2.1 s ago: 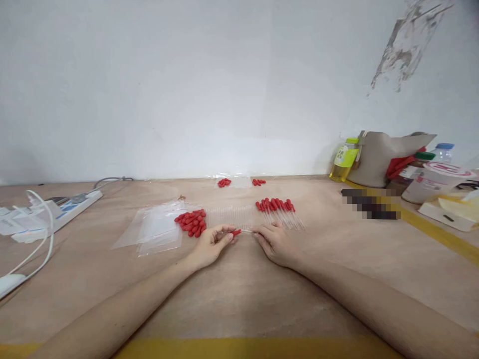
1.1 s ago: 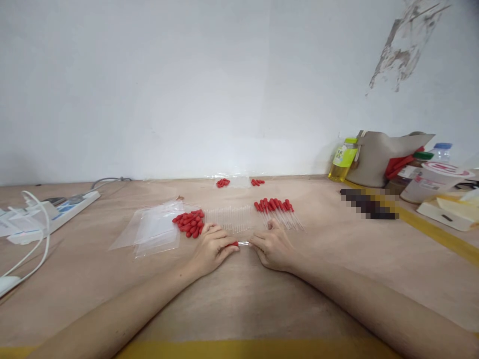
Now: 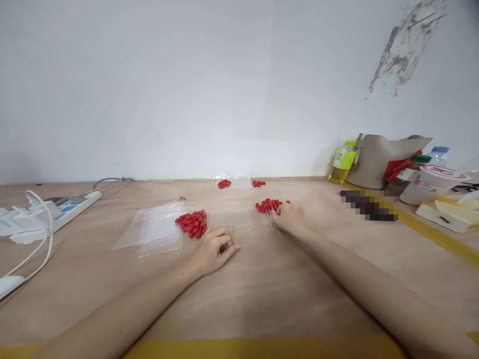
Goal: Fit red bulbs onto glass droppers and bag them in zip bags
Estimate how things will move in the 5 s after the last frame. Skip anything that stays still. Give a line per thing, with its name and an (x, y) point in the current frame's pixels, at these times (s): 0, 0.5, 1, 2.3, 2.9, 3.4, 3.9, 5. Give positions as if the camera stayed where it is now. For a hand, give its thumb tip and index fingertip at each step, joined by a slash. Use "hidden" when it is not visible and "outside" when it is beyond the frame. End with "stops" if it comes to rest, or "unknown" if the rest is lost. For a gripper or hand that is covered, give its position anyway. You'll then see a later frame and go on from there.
red rubber bulb: hidden hidden hidden (201, 204) (235, 240) (236, 237) (238, 241) (237, 245)
glass dropper tube: hidden hidden hidden (260, 224) (253, 236) (251, 237) (249, 238) (247, 245)
left hand: (237, 246)/(227, 252) (237, 246)/(227, 253) (226, 232)/(221, 235) (198, 208)/(197, 209) (238, 241)/(239, 241) (238, 238)/(239, 239) (240, 243)/(244, 244) (241, 246)/(244, 249)
right hand: (276, 211)/(278, 219) (268, 212)/(277, 224) (255, 213)/(259, 218) (268, 228)/(261, 228) (262, 236)/(259, 238) (260, 237)/(257, 240) (257, 237)/(253, 240) (250, 242)/(252, 251)

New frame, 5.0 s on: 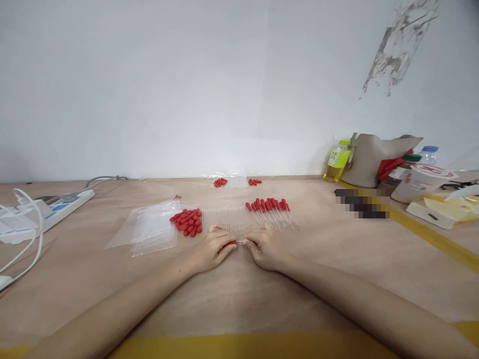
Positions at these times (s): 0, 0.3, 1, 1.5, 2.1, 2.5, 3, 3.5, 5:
red rubber bulb: (232, 243) (238, 222) (251, 207) hidden hidden hidden hidden hidden hidden
glass dropper tube: (242, 243) (250, 232) (257, 219) hidden hidden hidden hidden hidden hidden
red rubber bulb: hidden hidden hidden hidden hidden hidden (196, 194) (224, 230) (228, 241)
glass dropper tube: hidden hidden hidden hidden hidden (255, 215) (257, 216) (247, 229) (241, 240)
left hand: (236, 244)/(239, 247) (229, 237)/(232, 223) (229, 240)/(220, 246) (228, 238)/(220, 243) (191, 204)/(191, 205) (193, 210)/(199, 211) (198, 197)/(199, 195) (231, 233)/(229, 225) (238, 244)/(237, 244)
right hand: (245, 240)/(247, 249) (253, 231)/(255, 238) (253, 211)/(260, 216) (246, 212)/(251, 215) (249, 211)/(253, 216) (259, 217)/(260, 220) (263, 222)/(254, 216) (255, 232)/(251, 231) (246, 241)/(249, 248)

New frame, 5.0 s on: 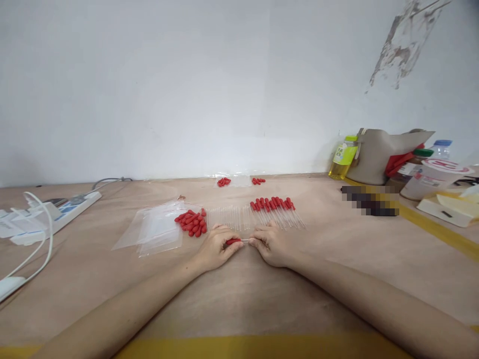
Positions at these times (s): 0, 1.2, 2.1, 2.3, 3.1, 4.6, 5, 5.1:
glass dropper tube: (245, 240) (274, 214) hidden hidden hidden hidden hidden hidden
red rubber bulb: hidden hidden hidden hidden (235, 230) (233, 240) (245, 213) (253, 205)
glass dropper tube: hidden hidden hidden (257, 206) (250, 229) (245, 239) (257, 223) (263, 216)
left hand: (243, 244)/(242, 245) (233, 239)/(236, 239) (204, 204)/(195, 208) (208, 210)/(200, 209) (235, 233)/(238, 231) (239, 242)/(241, 243) (230, 234)/(232, 221) (229, 234)/(232, 222)
right hand: (251, 241)/(254, 248) (272, 210)/(280, 218) (252, 211)/(255, 215) (262, 209)/(262, 210) (260, 230)/(259, 232) (249, 238)/(252, 246) (261, 224)/(262, 230) (265, 218)/(266, 225)

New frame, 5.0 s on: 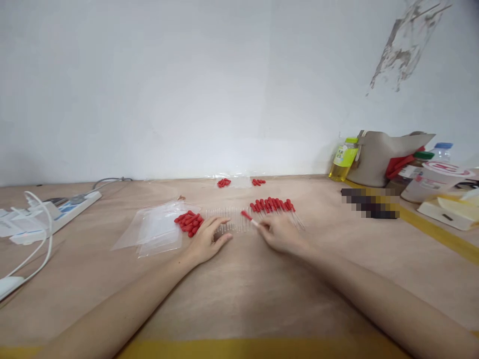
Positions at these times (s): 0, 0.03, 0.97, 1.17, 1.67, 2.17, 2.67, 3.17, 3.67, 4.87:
red rubber bulb: (245, 214) (253, 206) (248, 208) stops
glass dropper tube: (257, 224) (263, 217) (259, 221) hidden hidden hidden hidden hidden hidden hidden
red rubber bulb: hidden hidden hidden hidden hidden (194, 209) (231, 223) (233, 227) (236, 236) (238, 224)
glass dropper tube: hidden hidden hidden hidden (249, 212) (256, 217) (251, 227) (249, 229) stops
left hand: (230, 235)/(232, 222) (229, 235)/(232, 223) (229, 236)/(224, 239) (216, 217)/(213, 218) (192, 209)/(187, 211) (197, 200)/(191, 202) (235, 226)/(233, 223) (237, 230)/(236, 224) (241, 237)/(243, 241) (231, 231)/(234, 217)
right hand: (261, 225)/(262, 231) (265, 219)/(266, 226) (265, 214)/(269, 217) (254, 216)/(257, 218) (254, 215)/(256, 217) (262, 223)/(255, 217) (258, 230)/(254, 231) (257, 231)/(253, 232) (255, 233)/(250, 236) (255, 230)/(254, 237)

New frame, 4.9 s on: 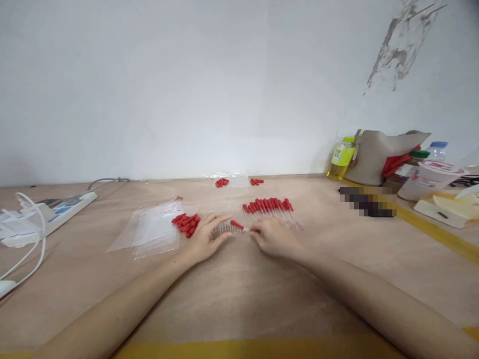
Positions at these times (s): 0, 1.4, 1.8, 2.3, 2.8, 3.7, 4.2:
red rubber bulb: hidden hidden (180, 213) (185, 206) (235, 230) (235, 239) (236, 240)
glass dropper tube: hidden hidden (248, 208) (261, 215) (249, 227) (248, 238) (245, 240)
left hand: (229, 231)/(233, 217) (189, 213)/(183, 215) (185, 213)/(180, 214) (185, 203)/(182, 201) (235, 231)/(241, 232) (241, 242)/(243, 245) (241, 241)/(244, 243)
right hand: (253, 230)/(253, 237) (245, 215)/(248, 217) (250, 211)/(252, 216) (269, 219)/(263, 218) (256, 229)/(254, 233) (254, 236)/(255, 242) (249, 239)/(252, 249)

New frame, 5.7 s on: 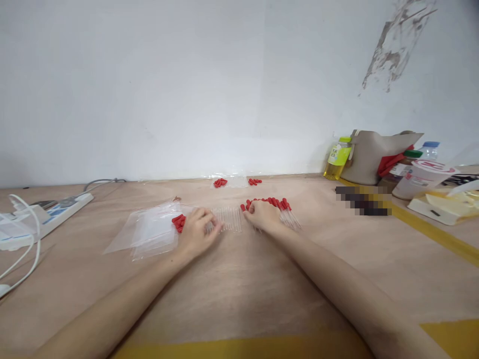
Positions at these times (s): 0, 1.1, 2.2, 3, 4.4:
red rubber bulb: hidden (216, 210) (234, 238) (241, 225) hidden
glass dropper tube: hidden (257, 217) (246, 236) (252, 233) hidden
left hand: (219, 221)/(216, 225) (215, 214)/(219, 211) (239, 241)/(241, 243) (232, 236)/(235, 224) (190, 215)/(183, 217)
right hand: (247, 211)/(251, 215) (262, 219)/(255, 216) (254, 235)/(249, 239) (257, 232)/(257, 238) (238, 215)/(243, 216)

